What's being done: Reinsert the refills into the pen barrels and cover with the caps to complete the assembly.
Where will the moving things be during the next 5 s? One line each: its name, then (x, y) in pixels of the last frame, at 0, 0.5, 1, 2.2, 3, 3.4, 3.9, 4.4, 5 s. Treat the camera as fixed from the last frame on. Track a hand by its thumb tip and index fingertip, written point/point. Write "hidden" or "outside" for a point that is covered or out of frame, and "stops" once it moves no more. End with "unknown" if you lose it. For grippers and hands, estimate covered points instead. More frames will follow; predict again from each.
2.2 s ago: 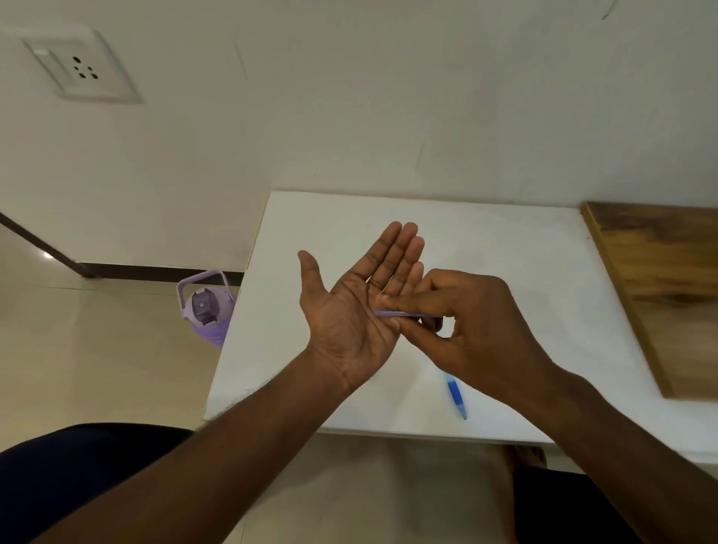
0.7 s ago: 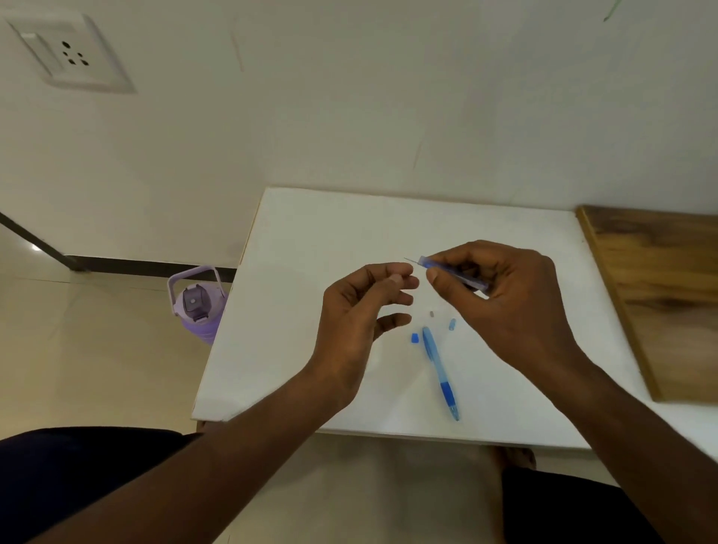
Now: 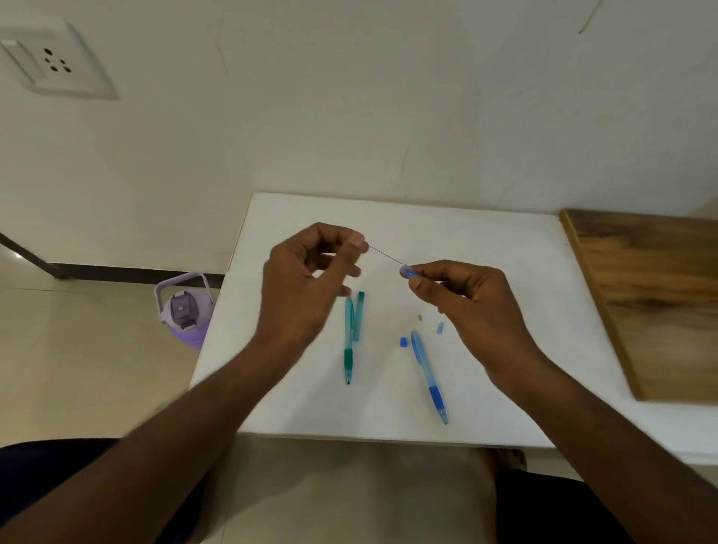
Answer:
blue mechanical pencil: (430, 377) (430, 377) (430, 377) (417, 335) (419, 347) (419, 347) (419, 350) (418, 350) (419, 344)
purple lead refill tube: (413, 274) (384, 358) (389, 369) stops
thin pencil lead: (385, 255) (360, 254) (378, 277) (368, 275) (373, 281) (372, 281) (374, 285) (374, 286) hidden
left hand: (351, 234)/(356, 237) (324, 228)/(329, 238) (350, 251)/(350, 260) (353, 255)/(354, 268) (357, 256)/(355, 267) (356, 257)/(352, 268) (357, 259)/(354, 271) (358, 261)/(354, 272) (388, 286)/(387, 284)
right hand: (415, 276)/(409, 265) (379, 344)/(380, 335) (417, 332)/(431, 328) (389, 319)/(392, 302) (388, 319)/(392, 301) (390, 317)/(390, 301) (390, 320)/(391, 303) (389, 319)/(393, 301) (390, 315)/(401, 303)

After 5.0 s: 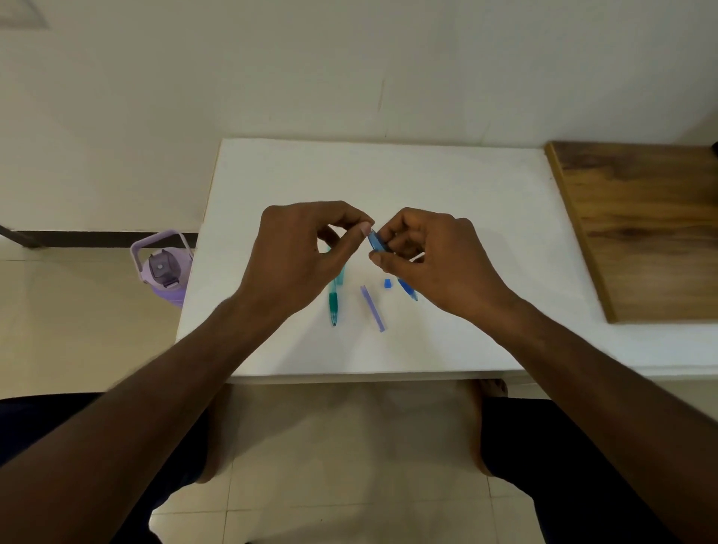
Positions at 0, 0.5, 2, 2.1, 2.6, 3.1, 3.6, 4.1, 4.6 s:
blue mechanical pencil: (392, 264) (369, 214) (347, 231) (345, 232) (340, 228) (342, 230) (345, 231) (349, 239) (361, 224)
tiny grey eraser plug: (405, 259) (405, 259) (381, 212) (379, 212) (380, 205) (380, 206) (382, 212) (387, 211) (392, 210)
left hand: (367, 224)/(366, 222) (362, 184)/(357, 185) (372, 217)/(366, 210) (372, 217)/(367, 212) (369, 210)/(365, 205) (373, 215)/(370, 209) (373, 216)/(372, 211) (378, 232)/(376, 230) (378, 219)/(381, 212)
right hand: (371, 254)/(381, 242) (382, 219)/(397, 202) (392, 204)/(388, 204) (388, 207)/(386, 202) (392, 204)/(385, 202) (393, 203)/(385, 208) (393, 207)/(387, 210) (390, 222)/(387, 229) (412, 200)/(399, 213)

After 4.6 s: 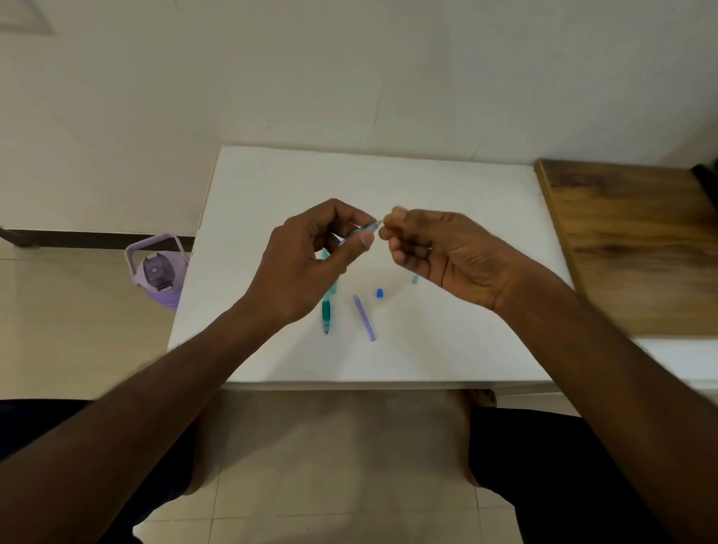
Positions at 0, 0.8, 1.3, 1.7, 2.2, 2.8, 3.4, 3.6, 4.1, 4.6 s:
blue mechanical pencil: (350, 236) (296, 209) (329, 214) (317, 234) (323, 242) (424, 270) (419, 298) (417, 312) stops
purple lead refill tube: (365, 317) (365, 317) (365, 317) (365, 317) (365, 317) (365, 317) (358, 320) (358, 299) (349, 266) (346, 266)
small dark blue tube cap: (379, 293) (379, 293) (379, 293) (379, 293) (379, 293) (379, 293) (379, 293) (379, 293) (372, 265) (365, 236)
translucent light blue pencil cap: (415, 279) (393, 240) (379, 214) (374, 220) (370, 230) (391, 248) (408, 262) (413, 266) hidden hidden
left hand: (367, 232)/(369, 225) (341, 205)/(346, 200) (360, 221)/(363, 220) (364, 229)/(363, 225) (364, 236)/(364, 232) (387, 258)/(353, 270) (376, 297)/(346, 298) (370, 280)/(351, 298) (360, 257)/(345, 258) (358, 254)/(348, 257)
right hand: (399, 215)/(386, 226) (409, 269)/(425, 267) (387, 211)/(383, 205) (384, 218)/(382, 211) (378, 227)/(375, 225) (412, 221)/(409, 219) (399, 255)/(417, 250) (382, 269)/(387, 262) (375, 287)/(379, 284) (371, 232)/(371, 236)

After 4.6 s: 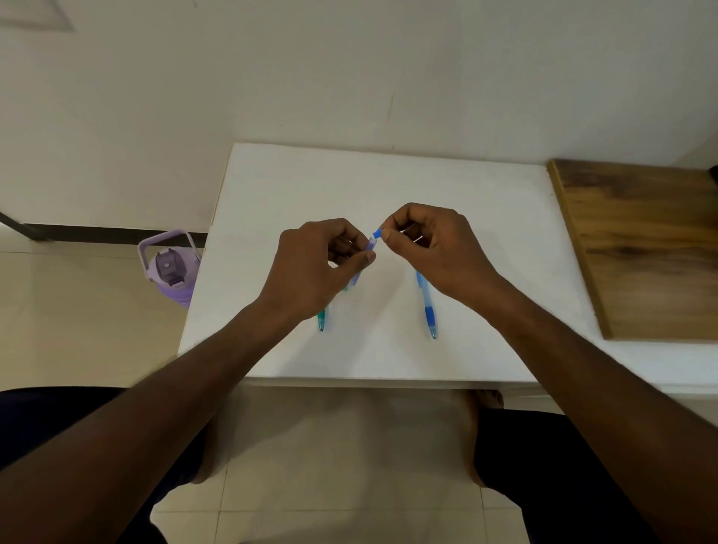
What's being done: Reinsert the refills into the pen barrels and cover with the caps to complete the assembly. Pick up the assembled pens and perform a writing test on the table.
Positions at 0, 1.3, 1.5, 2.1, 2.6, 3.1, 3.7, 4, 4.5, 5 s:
blue mechanical pencil: (426, 298) (426, 298) (426, 298) (419, 297) (361, 239) (200, 248) (192, 186) (247, 208) (224, 227) (221, 219)
teal mechanical pencil: (321, 317) (321, 317) (311, 292) (311, 282) (296, 298) stops
purple lead refill tube: (361, 264) (393, 270) (377, 290) (362, 274) stops
small dark blue tube cap: (378, 233) hidden hidden (371, 259) stops
translucent light blue pencil cap: hidden hidden hidden hidden (363, 195) (287, 158) hidden hidden hidden (234, 168)
left hand: (371, 252)/(361, 255) (346, 263)/(333, 246) (317, 339)/(305, 253) (337, 286)/(305, 260) (342, 238)/(326, 244) (288, 183)/(318, 185) (238, 169)/(242, 220) (251, 163)/(253, 220) (254, 161)/(258, 219) (240, 156)/(252, 215)
right hand: (384, 230)/(384, 234) (395, 242)/(398, 242) (378, 263)/(382, 262) (401, 255)/(420, 252) (369, 216)/(365, 213) (336, 211)/(339, 218) (377, 214)/(340, 244) (379, 232)/(330, 266) (376, 233)/(322, 260) (386, 232)/(325, 253)

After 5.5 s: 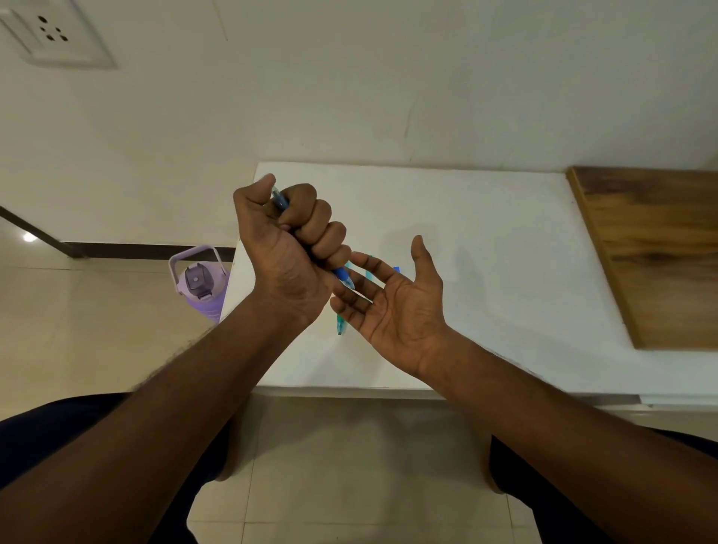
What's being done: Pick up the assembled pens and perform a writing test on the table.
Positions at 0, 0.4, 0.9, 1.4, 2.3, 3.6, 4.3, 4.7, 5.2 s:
blue mechanical pencil: (313, 239) (317, 238) (312, 240) (309, 239) (317, 239) (364, 239) (352, 242) stops
left hand: (280, 182)/(289, 231) (286, 184)/(293, 231) (279, 181)/(288, 228) (275, 182)/(283, 228) (285, 180)/(287, 227) (358, 178)/(351, 229) (349, 180)/(334, 231) (346, 178)/(334, 230) (341, 178)/(326, 225)
right hand: (411, 242)/(353, 263) (413, 244)/(355, 263) (411, 243)/(351, 262) (423, 233)/(353, 245) (423, 270)/(441, 235) (426, 289)/(427, 244) stops

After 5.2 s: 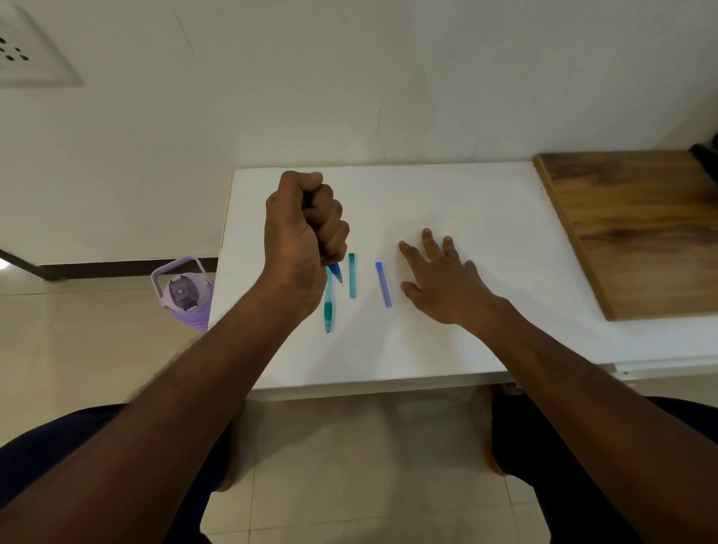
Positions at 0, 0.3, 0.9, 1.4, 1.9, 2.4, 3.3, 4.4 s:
blue mechanical pencil: (323, 239) (332, 248) (400, 216) (428, 194) (433, 192) (410, 264) (414, 303) (414, 303)
teal mechanical pencil: (329, 297) (329, 297) (329, 297) (329, 295) (330, 294) (330, 293) (396, 249) (467, 226)
translucent light blue pencil cap: hidden hidden (404, 171) (458, 160) (468, 157) (403, 231) hidden (406, 235)
left hand: (315, 179)/(303, 225) (332, 169)/(339, 218) (390, 243)/(385, 215) (319, 212)/(384, 232) (317, 223)/(391, 237) (330, 294)/(302, 297) (390, 281)/(371, 283) (381, 344)/(356, 339)
right hand: (407, 282)/(407, 244) (373, 241)/(365, 256) (394, 225)/(385, 232) (414, 200)/(409, 202) (417, 198)/(416, 197) (400, 276)/(420, 273) (394, 214)/(370, 233) (482, 162)/(485, 215)

